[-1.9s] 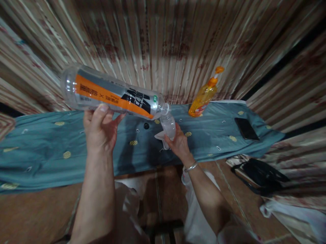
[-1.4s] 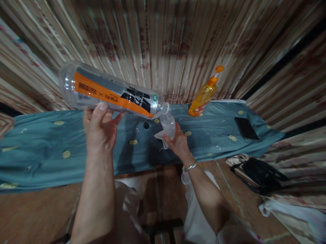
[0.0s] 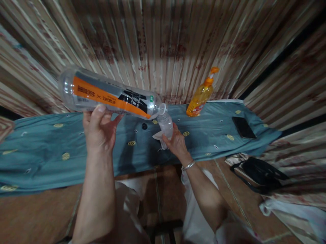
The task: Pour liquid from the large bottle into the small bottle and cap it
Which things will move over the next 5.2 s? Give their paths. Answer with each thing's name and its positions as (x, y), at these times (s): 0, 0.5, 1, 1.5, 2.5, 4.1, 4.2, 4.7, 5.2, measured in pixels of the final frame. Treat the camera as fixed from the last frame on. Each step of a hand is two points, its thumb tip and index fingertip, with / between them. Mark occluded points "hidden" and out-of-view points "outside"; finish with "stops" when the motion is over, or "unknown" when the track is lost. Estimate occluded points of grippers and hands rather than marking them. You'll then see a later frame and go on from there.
large clear bottle with orange label: (112, 96) (114, 96) (117, 94) (117, 93) (117, 88) (118, 87) stops
left hand: (108, 107)/(101, 101) (109, 106)/(101, 105) (110, 104)/(101, 103) (110, 102)/(101, 99) (110, 97)/(102, 93) (112, 97)/(105, 94) (111, 97)/(103, 94) (111, 97)/(102, 90) (113, 95)/(99, 82)

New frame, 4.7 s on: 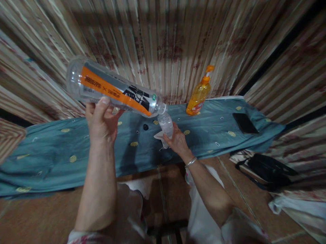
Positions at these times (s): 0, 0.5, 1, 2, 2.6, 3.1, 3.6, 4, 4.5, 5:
large clear bottle with orange label: (116, 89) (116, 88) (115, 87) (116, 83) (117, 81) (117, 80) (118, 79) (117, 79) (117, 78) (118, 76)
left hand: (111, 99)/(103, 94) (113, 98)/(100, 87) (112, 98)/(104, 95) (113, 95)/(105, 92) (112, 92)/(103, 89) (112, 91)/(105, 87) (115, 91)/(108, 87) stops

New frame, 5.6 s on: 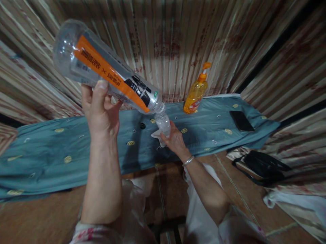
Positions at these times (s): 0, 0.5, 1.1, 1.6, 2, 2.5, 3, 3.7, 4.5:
large clear bottle with orange label: (110, 69) (110, 68) (111, 67) (112, 65) (112, 66) (111, 78) (118, 100) (128, 121) (112, 130)
left hand: (109, 84)/(100, 83) (109, 85)/(99, 79) (112, 83)/(100, 80) (114, 82)/(102, 83) (114, 81)/(103, 81) (105, 89)/(98, 85) (104, 103)/(105, 106) (112, 128)/(120, 127) (110, 140)/(120, 133)

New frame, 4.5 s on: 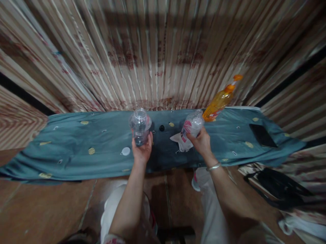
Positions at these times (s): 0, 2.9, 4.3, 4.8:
small clear bottle with pink label: (193, 127) (171, 131) (180, 134) (170, 128)
white tissue: (181, 142) (190, 131) (172, 121) (183, 133)
left hand: (134, 137)/(144, 132) (183, 145)/(173, 136) (183, 149)/(174, 132) (182, 143)/(171, 132)
right hand: (187, 133)/(193, 129) (196, 124)/(193, 129) (174, 120)/(175, 122) (180, 135)/(179, 134)

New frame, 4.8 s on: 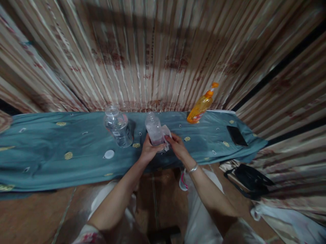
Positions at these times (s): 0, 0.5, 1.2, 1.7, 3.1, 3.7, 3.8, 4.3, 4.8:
small clear bottle with pink label: (155, 131) (156, 132) (157, 134) (159, 138) (145, 136) (155, 139) stops
white tissue: (167, 136) (161, 154) (168, 130) (168, 132) (162, 146) stops
small black cap: (148, 130) (148, 130) (148, 130) (148, 130) hidden (157, 123) (158, 125) (160, 126) (161, 125)
right hand: (164, 137)/(163, 136) (164, 144)/(163, 145) (168, 133)/(163, 132) (164, 127)/(164, 128) (145, 130)/(145, 129) (157, 127)/(149, 124) (160, 128)/(151, 127) (162, 129)/(157, 129) (161, 129)/(158, 128)

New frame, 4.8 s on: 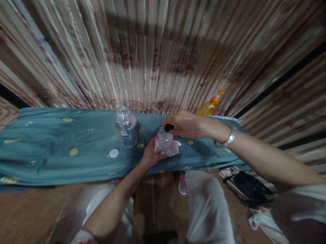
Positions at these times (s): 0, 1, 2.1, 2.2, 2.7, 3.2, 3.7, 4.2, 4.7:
right hand: (170, 131)/(167, 131) (169, 133)/(165, 127) (170, 132)/(166, 130) (168, 132)/(167, 129) (169, 133)/(166, 128) (166, 133)/(165, 127) (164, 131)/(169, 127) (166, 133)/(163, 127) (166, 132)/(163, 124)

